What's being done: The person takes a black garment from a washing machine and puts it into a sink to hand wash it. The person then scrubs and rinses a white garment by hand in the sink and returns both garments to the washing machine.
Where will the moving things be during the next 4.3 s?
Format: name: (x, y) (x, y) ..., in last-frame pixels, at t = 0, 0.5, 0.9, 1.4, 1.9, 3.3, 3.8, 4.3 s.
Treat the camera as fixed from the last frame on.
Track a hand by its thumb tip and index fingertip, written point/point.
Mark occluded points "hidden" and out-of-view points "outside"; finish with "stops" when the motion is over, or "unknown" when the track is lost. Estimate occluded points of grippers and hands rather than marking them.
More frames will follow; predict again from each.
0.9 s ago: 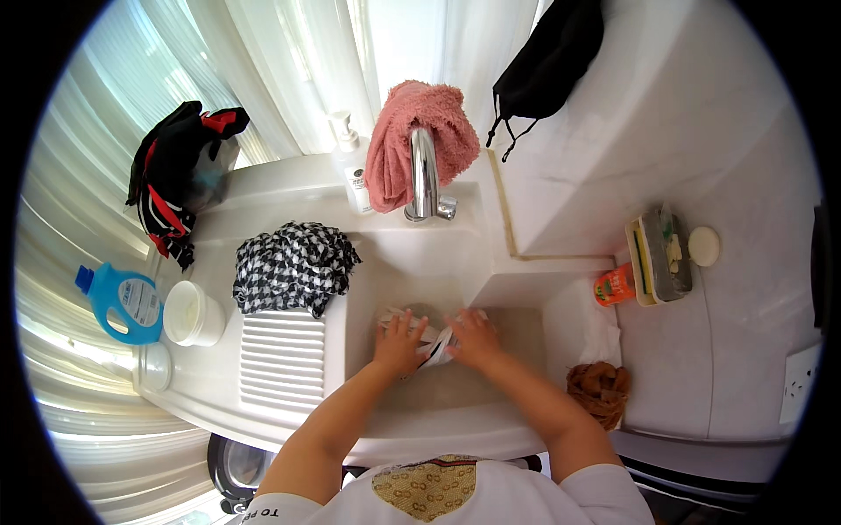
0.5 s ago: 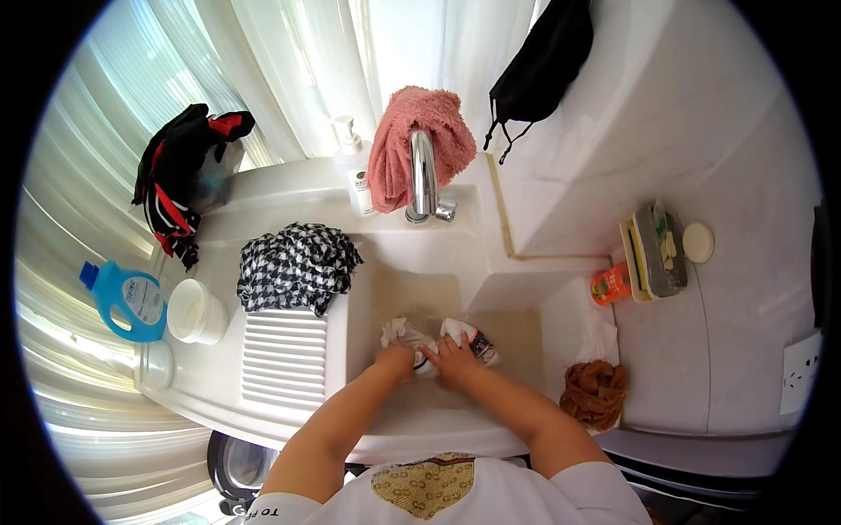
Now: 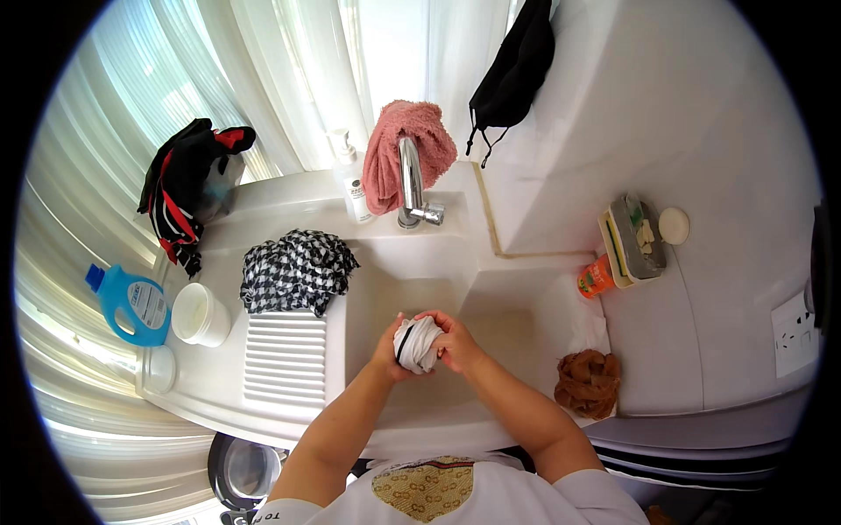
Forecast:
white garment with dark stripe: (417, 344) (430, 341) (422, 341) (427, 338) (427, 348) (414, 369) (348, 465) (302, 493)
left hand: (406, 319)/(428, 325) (414, 324)/(419, 316) (410, 317)/(419, 322) (411, 317)/(421, 323) (419, 333)/(417, 335) (402, 362)/(406, 343) (316, 481)/(329, 431) (274, 477)/(295, 477)
right hand: (434, 341)/(420, 315) (437, 316)/(425, 313) (422, 326)/(424, 318) (434, 318)/(433, 310) (438, 318)/(428, 324) (460, 345)/(440, 339) (395, 440)/(355, 434) (309, 486)/(314, 479)

